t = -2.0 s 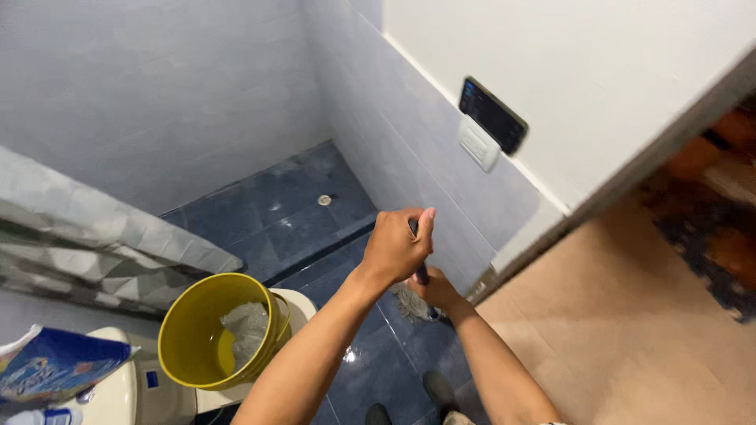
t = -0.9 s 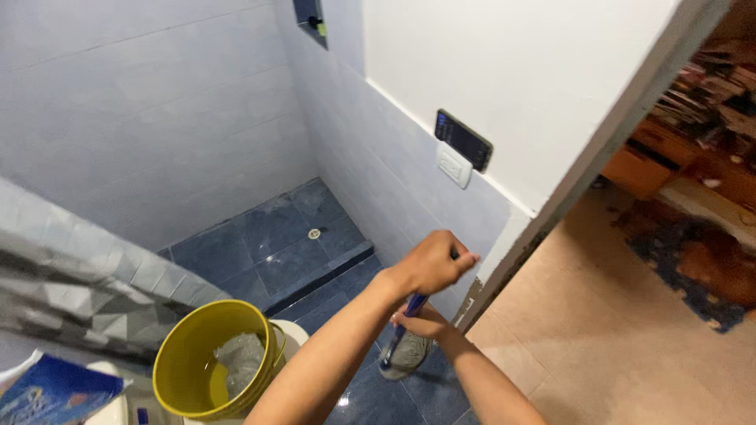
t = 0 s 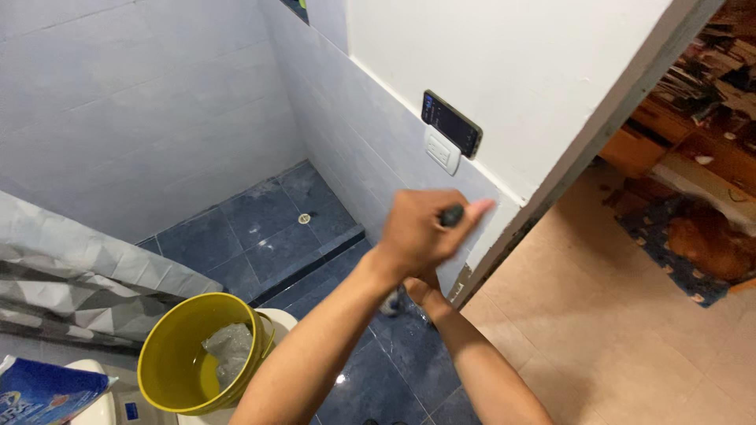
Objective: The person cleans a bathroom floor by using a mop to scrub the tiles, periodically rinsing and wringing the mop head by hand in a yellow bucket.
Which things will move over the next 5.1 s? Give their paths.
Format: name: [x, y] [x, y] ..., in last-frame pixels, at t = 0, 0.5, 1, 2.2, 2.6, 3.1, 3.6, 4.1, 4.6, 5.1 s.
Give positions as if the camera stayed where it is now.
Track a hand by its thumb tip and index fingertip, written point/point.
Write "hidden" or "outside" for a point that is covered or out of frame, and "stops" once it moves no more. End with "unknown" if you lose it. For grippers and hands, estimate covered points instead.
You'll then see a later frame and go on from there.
string mop with blue handle: [402, 290] [428, 299] [393, 294] [308, 190] [276, 211] [270, 240] [293, 275] [349, 305] [370, 307] [417, 313]
left hand: [488, 214]/[464, 238] [449, 199]/[436, 231] [438, 225]/[404, 248] [288, 75]/[285, 113] [307, 138]/[305, 164] [293, 141]/[293, 169] [241, 184]/[255, 216] [317, 226]/[329, 255] [340, 255]/[356, 288] [510, 247]/[489, 282]
right hand: [417, 251]/[417, 255] [415, 297]/[424, 312] [388, 271]/[395, 281] [290, 195]/[288, 200] [279, 231]/[277, 230] [268, 251]/[268, 249] [288, 300]/[299, 288] [328, 325]/[307, 313] [362, 342]/[370, 318] [384, 356]/[374, 339]

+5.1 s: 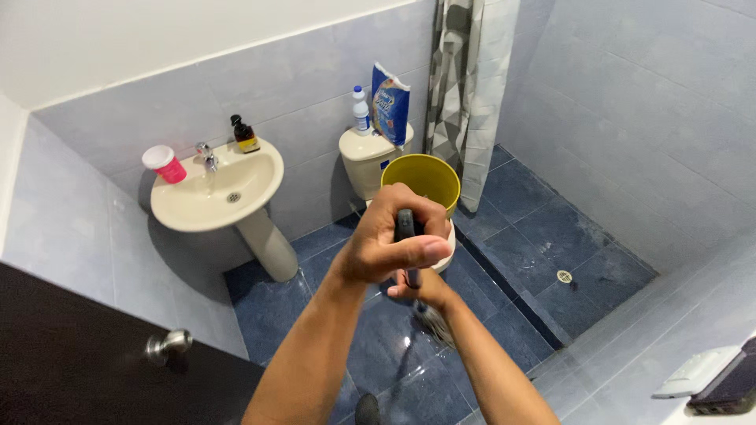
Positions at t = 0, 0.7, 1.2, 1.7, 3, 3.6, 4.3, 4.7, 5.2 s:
string mop with blue handle: [415, 281] [365, 320] [335, 344] [400, 359] [475, 280] [514, 277] [585, 274] [621, 273] [645, 267]
left hand: [434, 252]/[415, 261] [437, 339]/[393, 341] [409, 281]/[401, 309] [481, 320]/[439, 339] [562, 211]/[536, 222] [632, 227]/[585, 226] [725, 264]/[672, 252] outside/[719, 235] outside
right hand: [392, 288]/[406, 283] [447, 318]/[416, 318] [352, 333]/[347, 317] [389, 352]/[389, 331] [484, 256]/[493, 262] [499, 277]/[496, 297] [589, 282]/[610, 276] [613, 278]/[610, 286] [635, 274]/[631, 289]

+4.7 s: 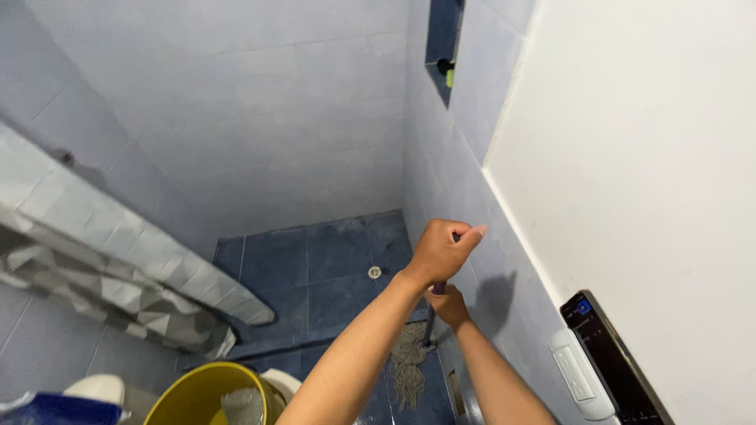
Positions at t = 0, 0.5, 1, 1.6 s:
string mop with blue handle: [433, 307] [438, 287] [428, 287] [439, 288]
left hand: [487, 229]/[458, 255] [492, 211]/[471, 230] [497, 219]/[470, 230] [489, 238]/[478, 231]
right hand: [422, 288]/[426, 293] [429, 275]/[438, 283] [429, 282]/[429, 278] [440, 286]/[450, 276]

